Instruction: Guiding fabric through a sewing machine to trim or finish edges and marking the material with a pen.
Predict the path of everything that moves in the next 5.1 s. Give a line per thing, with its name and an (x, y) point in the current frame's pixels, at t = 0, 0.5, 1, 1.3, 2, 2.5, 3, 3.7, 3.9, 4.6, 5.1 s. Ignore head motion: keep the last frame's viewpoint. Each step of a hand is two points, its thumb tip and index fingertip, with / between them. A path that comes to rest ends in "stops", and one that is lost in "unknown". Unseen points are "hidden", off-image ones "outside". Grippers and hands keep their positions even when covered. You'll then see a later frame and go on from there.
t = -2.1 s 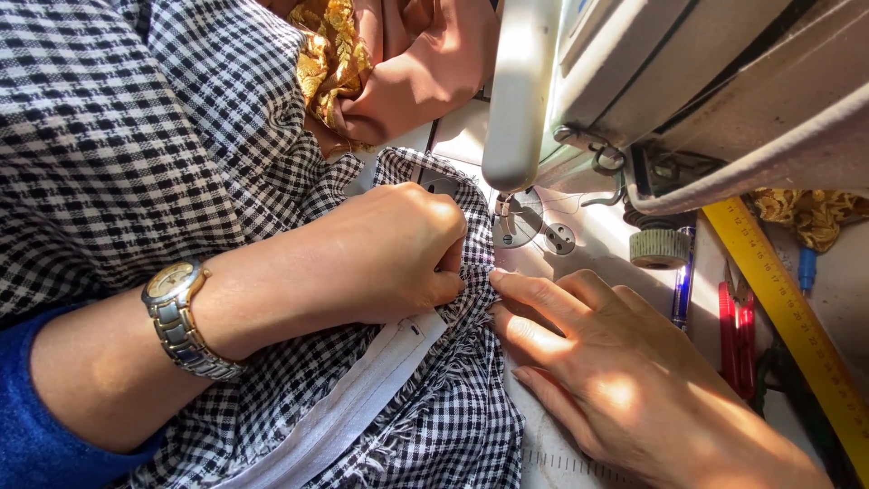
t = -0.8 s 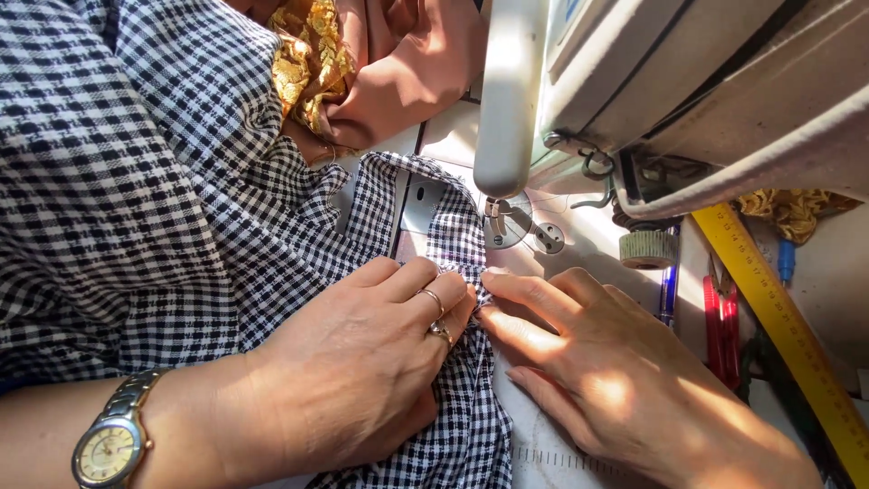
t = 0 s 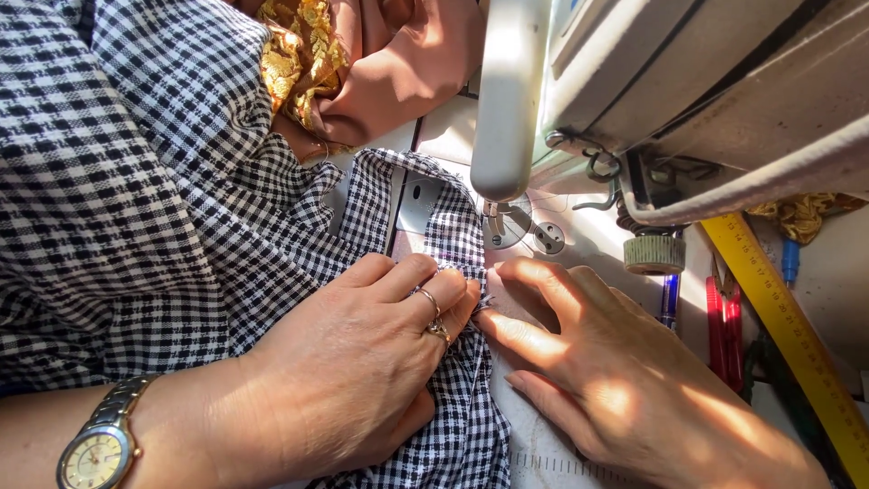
black-and-white checkered garment with zipper: (231, 231) (233, 231) (232, 232) (228, 228) (258, 214) (219, 226) (224, 236) stops
blue ballpoint pen: (671, 289) (671, 289) (671, 289) (671, 289) (680, 295) (708, 351) (689, 414) (626, 350) (615, 351) (598, 343) (585, 344)
left hand: (432, 390)/(462, 298) (435, 398)/(446, 320) (438, 393)/(441, 323) (429, 388)/(456, 305) (426, 366)/(482, 282) (425, 384)/(460, 306) (433, 372)/(452, 312) (436, 391)/(440, 326) (437, 394)/(438, 330) (440, 392)/(438, 331) (436, 393)/(432, 336)
right hand: (516, 378)/(480, 322) (517, 378)/(481, 325) (516, 374)/(475, 319) (514, 374)/(477, 321) (681, 244)/(679, 223) (668, 283)/(645, 300) (594, 384)/(572, 371) (546, 310)/(520, 298) (536, 329)/(493, 284) (525, 305)/(499, 281) (512, 327)/(487, 287)

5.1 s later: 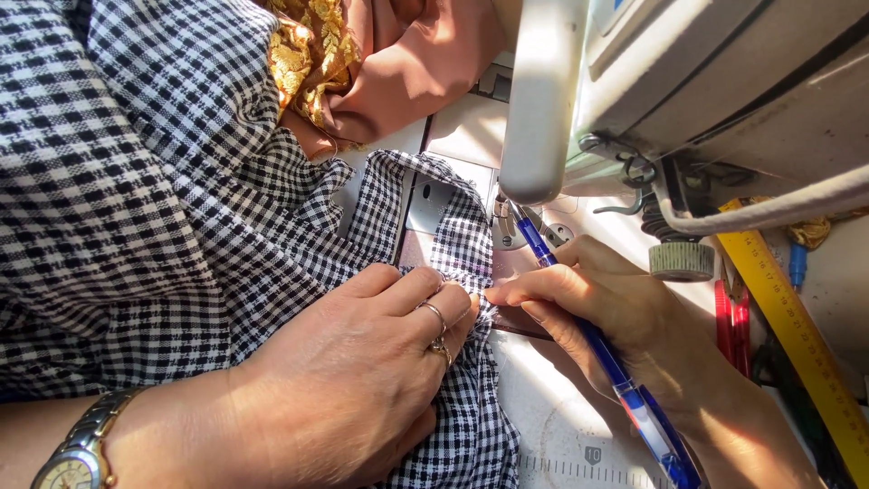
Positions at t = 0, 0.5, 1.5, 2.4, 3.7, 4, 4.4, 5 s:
blue ballpoint pen: (607, 356) (682, 341) (643, 269) (642, 270) (640, 269) (641, 270) (641, 272) (654, 274)
left hand: (442, 398)/(438, 338) (436, 406)/(441, 332) (432, 411)/(435, 347) (434, 408)/(451, 326) (435, 404)/(442, 339) (437, 406)/(445, 338) (435, 407)/(447, 334) (415, 357)/(441, 331)
right hand: (522, 331)/(497, 289) (581, 293)/(513, 270) (544, 268)/(533, 268) (538, 270)/(527, 268) stops

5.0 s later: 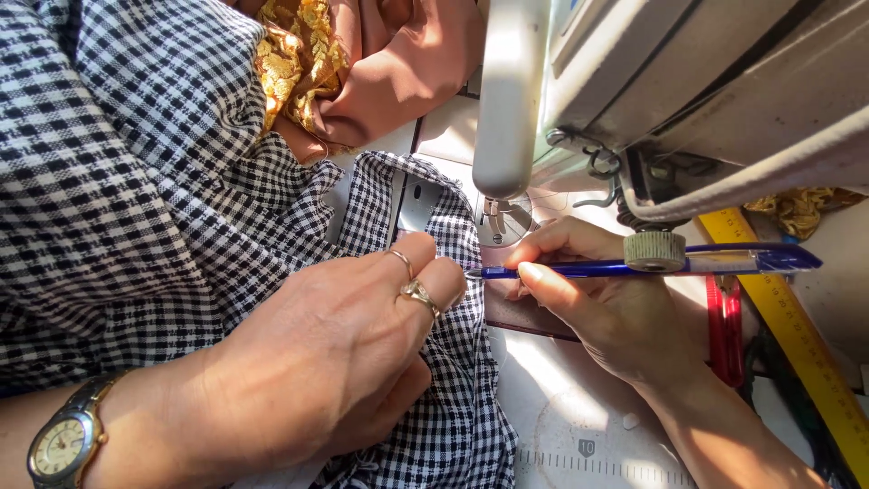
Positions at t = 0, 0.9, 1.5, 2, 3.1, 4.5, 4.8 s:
black-and-white checkered garment with zipper: (220, 234) (219, 237) (222, 237) (225, 236) (203, 237) (136, 238) (168, 328)
blue ballpoint pen: (641, 266) (630, 266) (628, 264) (630, 263) hidden (728, 302) (728, 302)
left hand: (406, 352)/(431, 326) (426, 328)/(439, 291) (427, 336)/(441, 297) (431, 331)/(443, 294) (429, 354)/(443, 326) (372, 273)/(363, 240) (479, 413)/(511, 376)
right hand: (527, 269)/(517, 264) (528, 270)/(521, 268) (527, 268)/(520, 262) (529, 267)/(521, 261) (678, 246)/(663, 224) (509, 357)/(477, 299) (521, 350)/(523, 379)

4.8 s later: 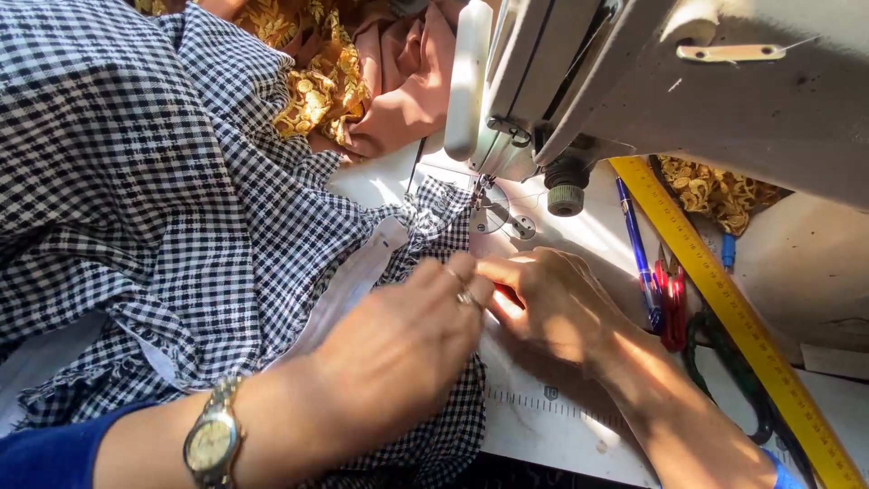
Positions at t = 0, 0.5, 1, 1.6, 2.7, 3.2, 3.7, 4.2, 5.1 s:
black-and-white checkered garment with zipper: (238, 258) (237, 179) (250, 183) (247, 191) (252, 215) (252, 217) (255, 218) stops
left hand: (454, 330)/(479, 308) (417, 228)/(419, 214) (446, 226)/(462, 203) (448, 229)/(454, 195) (440, 264)/(426, 253) (437, 266)/(425, 255) (434, 265)/(427, 258) (431, 252)/(424, 256) (427, 254)/(419, 250)
right hand: (488, 293)/(489, 313) (492, 294)/(463, 256) (490, 288)/(463, 261) (497, 287)/(453, 258) (476, 284)/(456, 255) (462, 282)/(443, 252) (456, 277)/(452, 263) (459, 272)/(454, 258) (463, 264)/(452, 251)

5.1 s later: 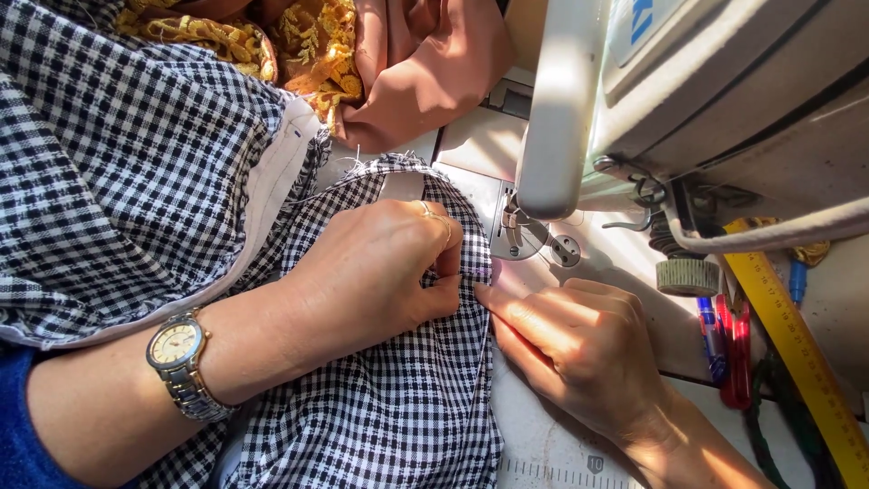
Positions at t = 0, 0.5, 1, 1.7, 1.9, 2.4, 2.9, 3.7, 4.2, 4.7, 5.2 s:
black-and-white checkered garment with zipper: (220, 251) (221, 254) (221, 254) (223, 254) (222, 255) (223, 254) (222, 254) (223, 252) (223, 251) (213, 256) (202, 260)
right hand: (495, 311)/(482, 293) (496, 309)/(483, 292) (498, 307)/(486, 291) (500, 312)/(488, 292) (499, 312)/(489, 290) (501, 313)/(490, 289) (501, 313)/(490, 289) (500, 312)/(490, 288) (501, 312)/(491, 288) (510, 326)/(489, 303) (512, 336)/(493, 315)

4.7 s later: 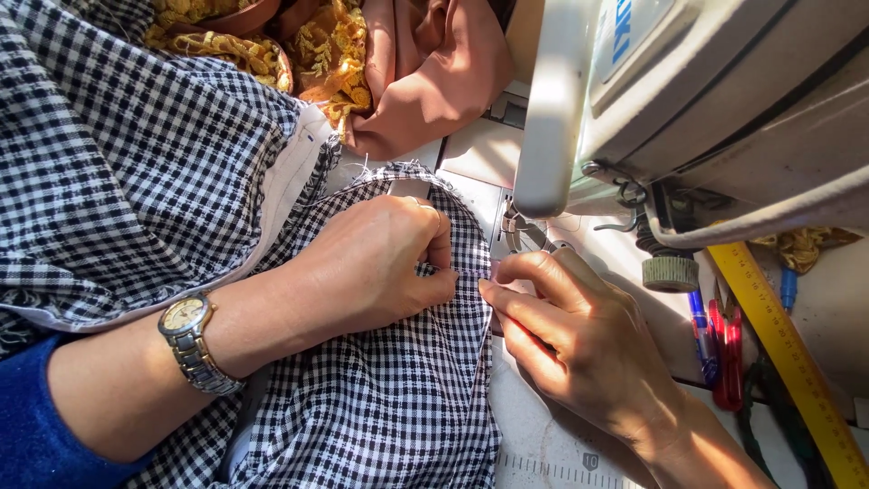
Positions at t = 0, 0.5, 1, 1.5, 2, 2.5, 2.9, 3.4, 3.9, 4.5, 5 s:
black-and-white checkered garment with zipper: (231, 244) (221, 247) (216, 260) (130, 268) outside outside outside outside (99, 382) (143, 363) (139, 386)
left hand: (448, 280)/(431, 277) (448, 285)/(437, 282) (457, 292)/(464, 287) (438, 303)/(443, 297) (241, 447)/(240, 442) (144, 319)/(165, 331) (156, 298)/(121, 291) outside outside outside outside
right hand: (506, 316)/(486, 294) (507, 324)/(490, 305) (512, 332)/(487, 317) (485, 348)/(471, 332) (491, 347)/(466, 328) (491, 351)/(468, 331) (491, 347)/(461, 323) (484, 346)/(458, 322) (493, 347)/(462, 322) (510, 336)/(467, 320) (520, 332)/(482, 314)

